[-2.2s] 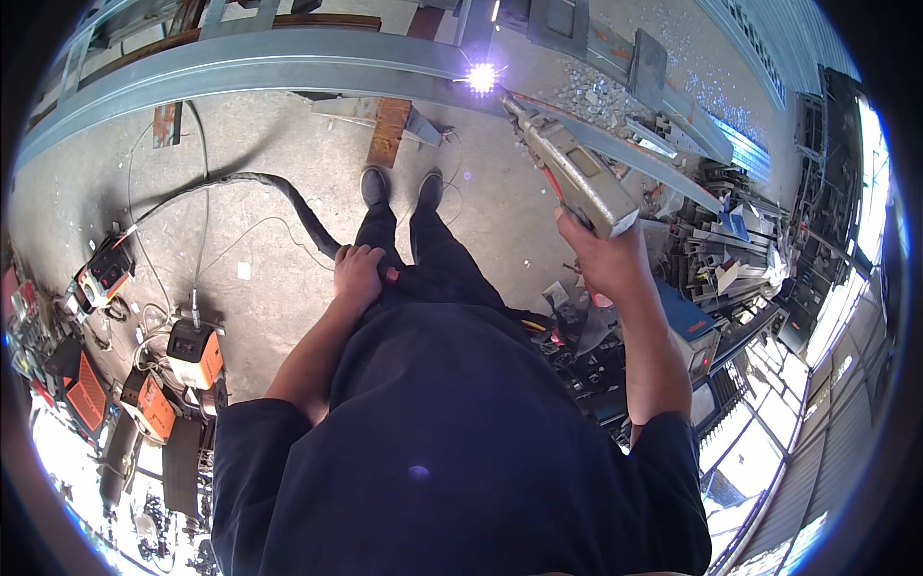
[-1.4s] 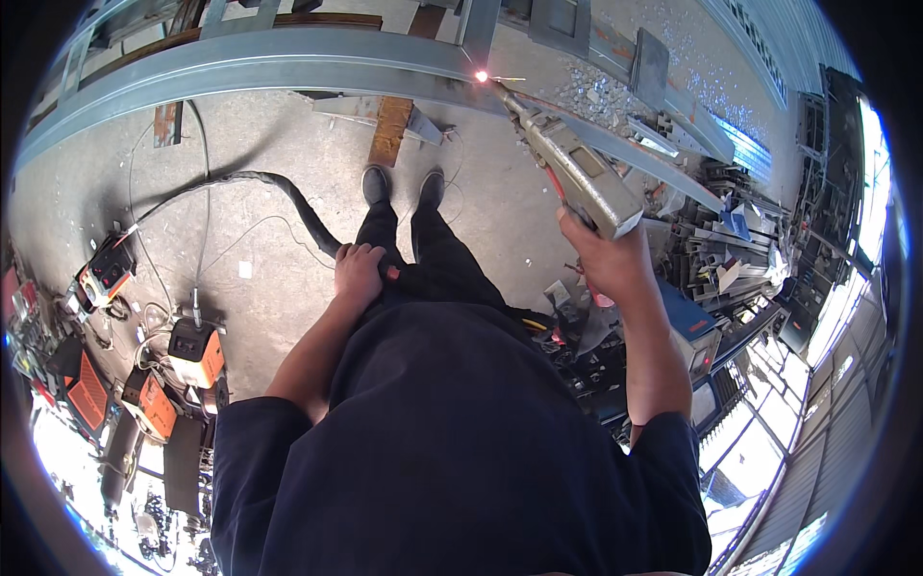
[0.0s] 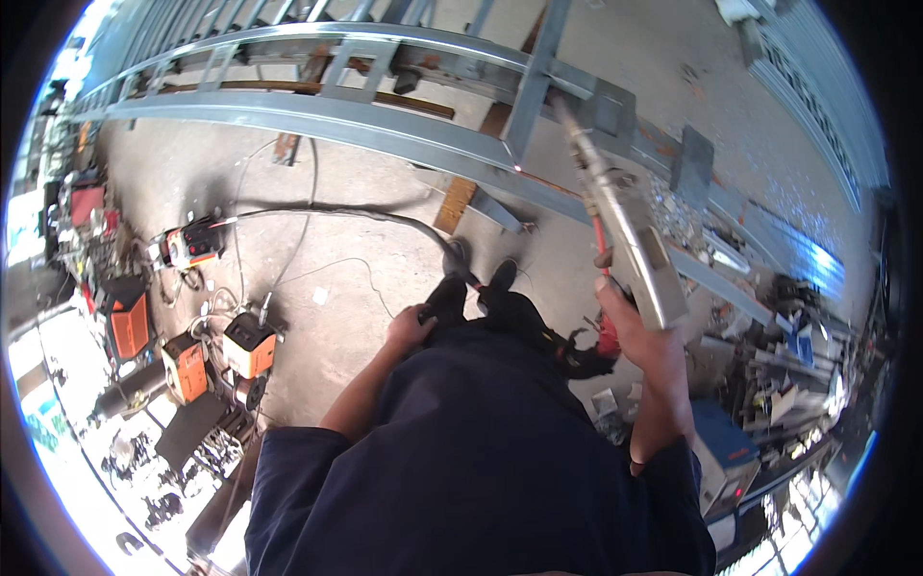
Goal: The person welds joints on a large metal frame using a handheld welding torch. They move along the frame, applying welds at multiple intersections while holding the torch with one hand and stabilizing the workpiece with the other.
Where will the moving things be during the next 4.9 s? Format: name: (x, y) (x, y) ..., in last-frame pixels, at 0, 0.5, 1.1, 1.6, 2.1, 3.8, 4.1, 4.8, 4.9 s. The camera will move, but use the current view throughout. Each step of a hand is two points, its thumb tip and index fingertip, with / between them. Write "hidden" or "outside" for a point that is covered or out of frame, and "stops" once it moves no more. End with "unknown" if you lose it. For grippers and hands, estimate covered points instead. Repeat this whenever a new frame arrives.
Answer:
silver handheld welding torch with red grip: (632, 245) (572, 260) (382, 247) (319, 252) (264, 218) (93, 167) (82, 179) (68, 214) (70, 216)
thick black torch cable: (368, 213) (366, 214) (273, 220) (239, 212) (213, 218) (133, 229) hidden hidden hidden
left hand: (435, 321)/(427, 307) (410, 333)/(403, 329) (327, 320)/(327, 316) (316, 325)/(320, 326) (282, 318)/(289, 320) (136, 227)/(141, 228) (95, 203)/(102, 202) (72, 200)/(74, 197) (69, 203)/(72, 200)
right hand: (601, 283)/(606, 255) (558, 290)/(579, 240) (381, 281)/(392, 218) (329, 285)/(322, 229) (273, 243)/(262, 197) (95, 172)/(92, 161) (84, 181)/(80, 175) (65, 212)/(62, 208) (68, 205)/(69, 198)

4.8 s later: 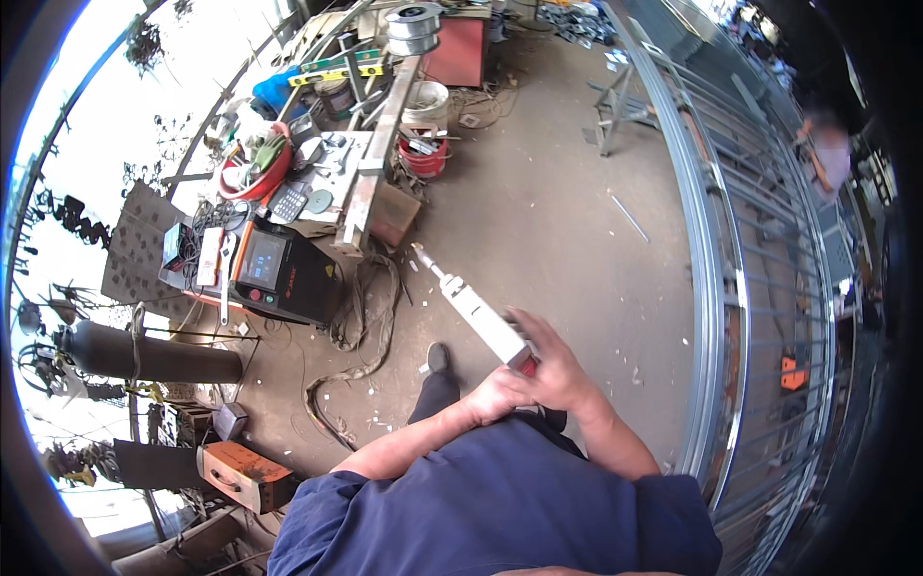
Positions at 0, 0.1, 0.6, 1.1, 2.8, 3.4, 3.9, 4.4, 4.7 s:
silver handheld welding torch with red grip: (486, 323) (472, 282) (454, 147) (437, 62) (333, 55) (349, 92) (348, 101) (369, 95) (369, 95)
thick black torch cable: hidden hidden (557, 307) (580, 240) (432, 79) (466, 106) (487, 122) (498, 85) (498, 85)
left hand: (539, 397)/(544, 372) (530, 353)/(533, 334) (515, 167)/(515, 170) (489, 61)/(489, 68) (342, 73)/(341, 74) (341, 107)/(343, 110) (339, 113)/(344, 118) (338, 89)/(336, 96) (344, 52)/(339, 58)
right hand: (506, 376)/(520, 311) (525, 347)/(539, 297) (546, 301)/(557, 299) (572, 166)/(576, 172) (508, 176)/(518, 183) (518, 217)/(527, 232) (404, 249)/(403, 271) (452, 240)/(452, 259) (487, 229)/(488, 244)

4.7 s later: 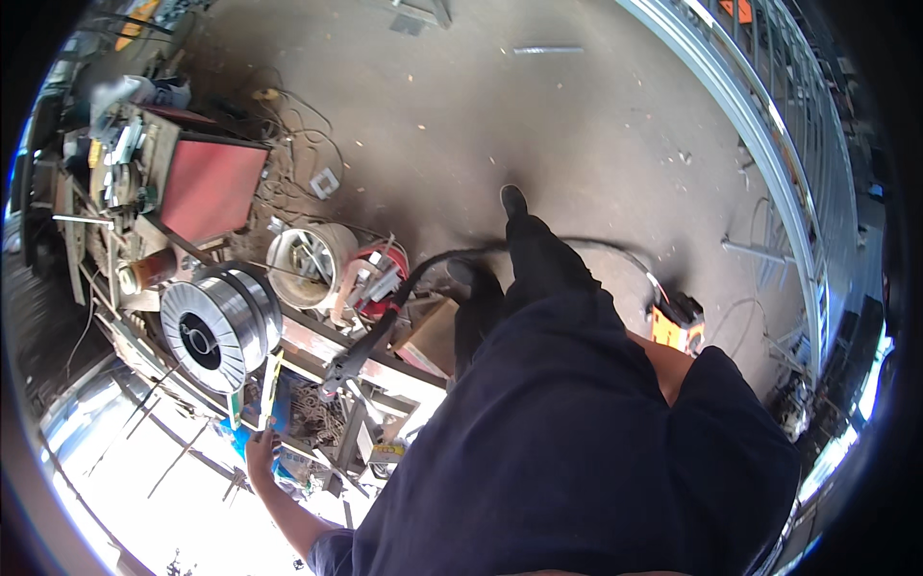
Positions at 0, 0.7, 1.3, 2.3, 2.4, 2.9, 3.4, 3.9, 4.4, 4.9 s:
left hand: (269, 428)/(273, 430) (453, 291)/(446, 290) (422, 232)/(414, 235) (343, 167)/(343, 178) (337, 167)/(336, 178) (307, 104)/(302, 121) (279, 69)/(279, 79) outside outside outside
right hand: (598, 302)/(603, 299) (587, 206)/(584, 211) (573, 176)/(574, 181) (488, 89)/(492, 97) (470, 61)/(470, 74) (445, 7)/(450, 16) (430, 31)/(439, 42) outside outside unknown

